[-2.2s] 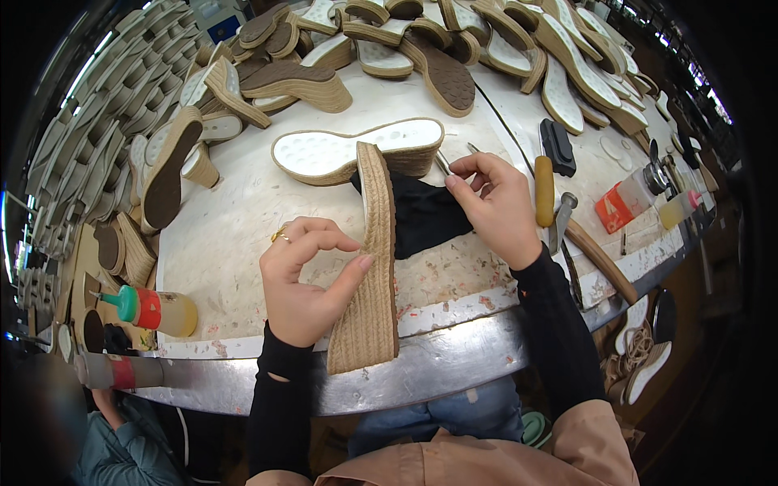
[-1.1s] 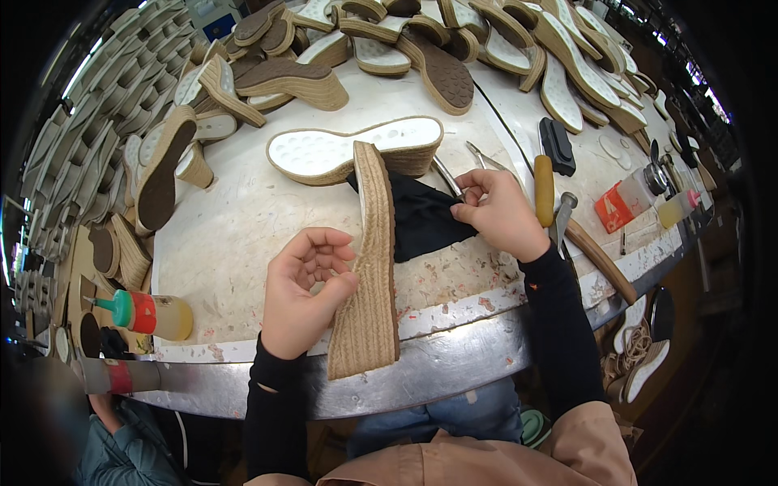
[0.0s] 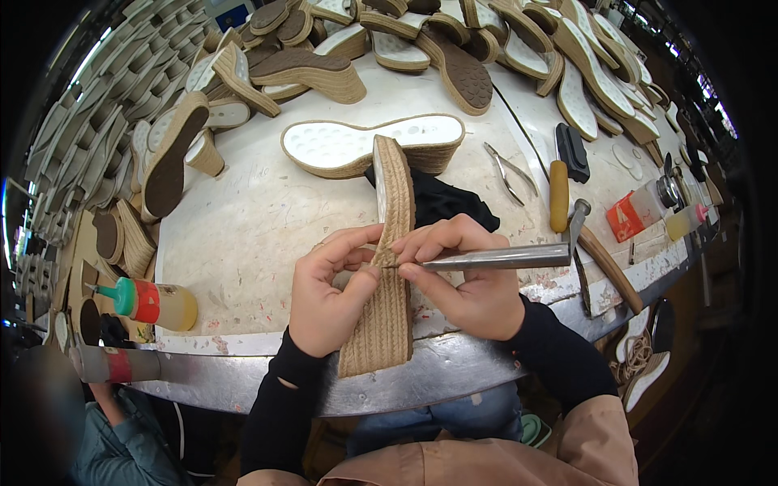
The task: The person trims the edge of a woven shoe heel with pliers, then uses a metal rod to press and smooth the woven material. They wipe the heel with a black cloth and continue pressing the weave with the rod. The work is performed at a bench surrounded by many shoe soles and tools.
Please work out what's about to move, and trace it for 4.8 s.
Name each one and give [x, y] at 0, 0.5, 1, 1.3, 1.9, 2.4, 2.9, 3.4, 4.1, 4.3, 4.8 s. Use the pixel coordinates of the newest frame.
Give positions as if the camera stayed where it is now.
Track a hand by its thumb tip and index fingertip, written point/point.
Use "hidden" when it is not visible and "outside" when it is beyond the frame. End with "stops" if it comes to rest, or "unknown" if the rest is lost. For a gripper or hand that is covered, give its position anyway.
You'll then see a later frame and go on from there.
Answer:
woven wedge shoe sole: [389, 258] [390, 258] [386, 257] [385, 259] [393, 269] [470, 349] [613, 387] [625, 466] hidden hidden hidden
woven wedge shoe sole: [365, 143] [365, 143] [365, 143] [365, 143] [365, 143] [365, 143] [390, 138] [389, 132] [347, 253] stops
metal rod tool with pointed tip: [484, 259] [466, 222] [507, 157] [487, 154] [467, 178] [467, 178] [467, 178] [467, 178] [467, 178] [467, 178] [456, 164]
left hand: [374, 269]/[380, 233] [374, 268]/[381, 231] [385, 268]/[378, 231] [384, 259]/[378, 231] [368, 240]/[391, 242] [458, 364]/[470, 339] [410, 169]/[415, 134] [407, 143]/[427, 102] [344, 346]/[328, 326] [298, 302]/[290, 277] [352, 353]/[322, 311]
right hand: [408, 272]/[426, 258] [396, 256]/[414, 230] [463, 173]/[478, 156] [465, 183]/[474, 168] [459, 319]/[463, 307] [435, 411]/[428, 388] [585, 413]/[580, 395] [629, 458]/[627, 453] [613, 305]/[610, 294] [569, 211]/[562, 195] [465, 182]/[473, 171]

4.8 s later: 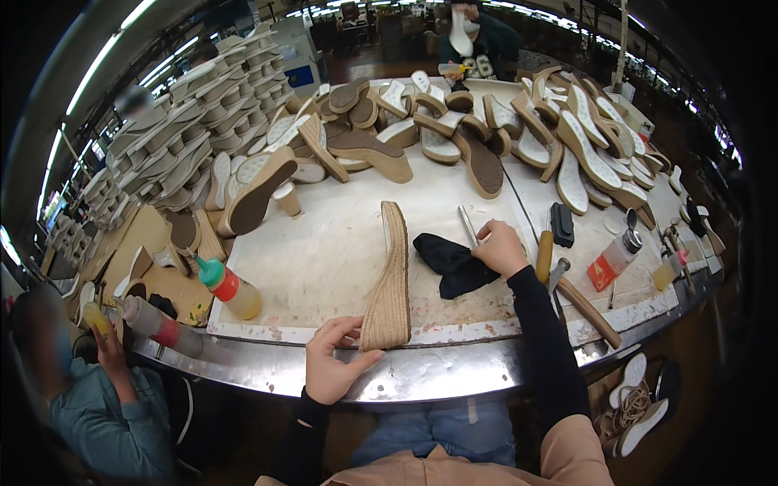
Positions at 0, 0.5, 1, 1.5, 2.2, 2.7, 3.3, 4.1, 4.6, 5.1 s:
woven wedge shoe sole: [391, 279] [398, 273] [400, 275] [414, 282] stops
metal rod tool with pointed tip: [470, 233] [502, 218] [510, 233] [483, 267] [481, 288] [484, 297] [480, 292] [478, 308] [491, 291] [479, 294]
left hand: [379, 354]/[363, 320] [363, 339]/[360, 321] [391, 288]/[392, 267] [402, 294]/[407, 274] [406, 295]/[411, 277] [405, 297]/[411, 276] [405, 297]/[408, 281] [406, 290]/[403, 283] [411, 293]/[406, 267] [420, 292]/[412, 271]
right hand: [477, 248]/[484, 240] [486, 234]/[491, 227] [477, 234]/[488, 224] [440, 270]/[455, 247] [435, 284]/[446, 264] [433, 286]/[447, 270] [429, 280]/[448, 256] [430, 279]/[447, 262] [443, 276]/[457, 259] [442, 274]/[458, 258]

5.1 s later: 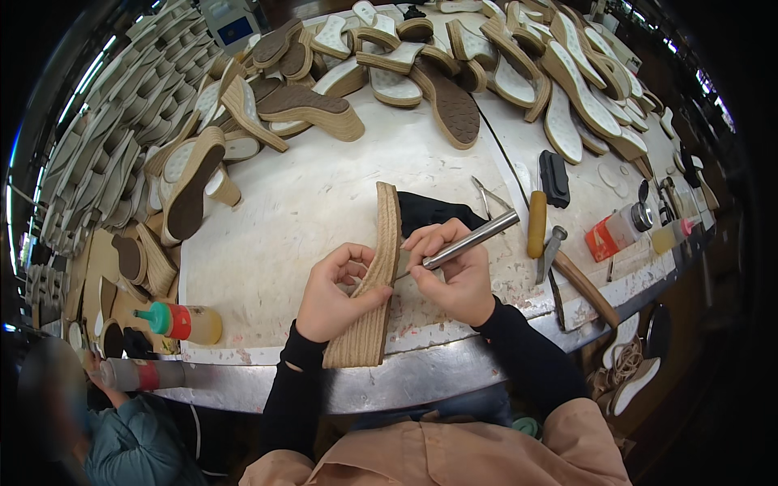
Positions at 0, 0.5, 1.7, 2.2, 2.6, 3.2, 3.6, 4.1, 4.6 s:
woven wedge shoe sole: [379, 275] [369, 275] [359, 261] [338, 266] [338, 266] [338, 266] [338, 266] [342, 274] [366, 288]
metal rod tool with pointed tip: [459, 247] [459, 234] [491, 242] stops
black cloth: [432, 213] [432, 213] [419, 220] [477, 255] [525, 345] [553, 340] [655, 299] [642, 233] [648, 231]
left hand: [390, 291]/[377, 263] [381, 284]/[366, 263] [328, 212]/[306, 196] [430, 318]/[394, 250] [486, 323]/[489, 304] [513, 362]/[532, 345] [440, 288]/[443, 271] [340, 204]/[309, 187] [357, 220]/[328, 195]
right hand: [414, 271]/[432, 251] [422, 260]/[434, 240] [407, 187]/[407, 167] [515, 204]/[509, 194] [579, 311]/[574, 278] [568, 310]/[580, 298] [659, 272]/[658, 263] [639, 222]/[646, 195] [649, 218]/[650, 198]

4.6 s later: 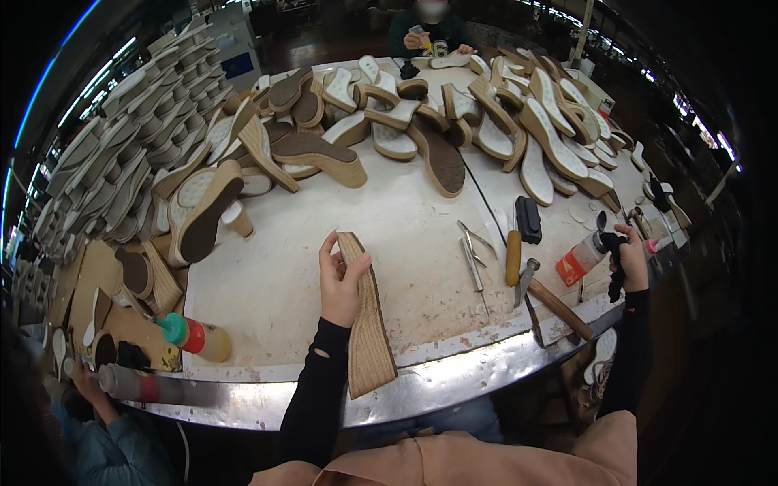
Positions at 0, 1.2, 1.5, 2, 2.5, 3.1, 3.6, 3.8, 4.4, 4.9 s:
black cloth: [614, 255] [409, 322] [400, 320] stops
right hand: [615, 244]/[615, 226] [391, 320]/[390, 310] [384, 316]/[388, 305] [383, 311]/[387, 306] [382, 310]/[386, 307] [385, 313]/[385, 308] [387, 311]/[388, 309] stops

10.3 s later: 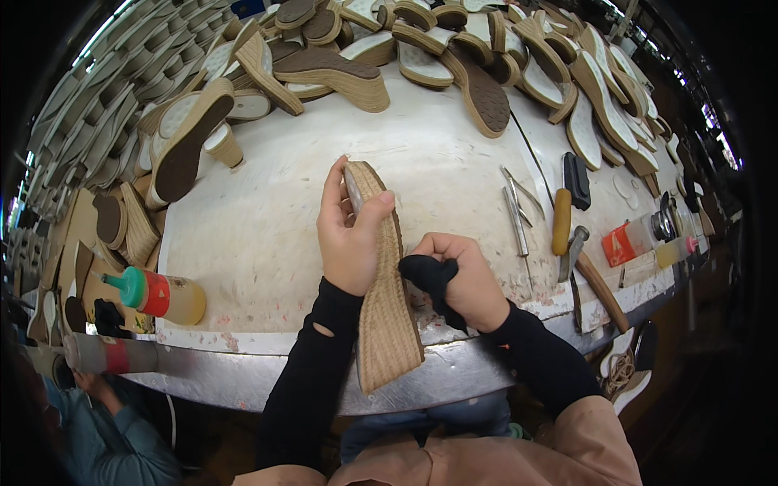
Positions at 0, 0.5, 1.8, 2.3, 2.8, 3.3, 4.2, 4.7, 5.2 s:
left hand: [386, 195]/[349, 162] [385, 195]/[350, 162] [401, 197]/[367, 161] stops
right hand: [407, 264]/[414, 273] [409, 273]/[411, 268] [416, 270]/[417, 275] [414, 269]/[416, 273] [413, 274]/[418, 277] [414, 279]/[416, 280] [413, 269]/[419, 278] [409, 266]/[413, 272] [412, 272]/[413, 274]

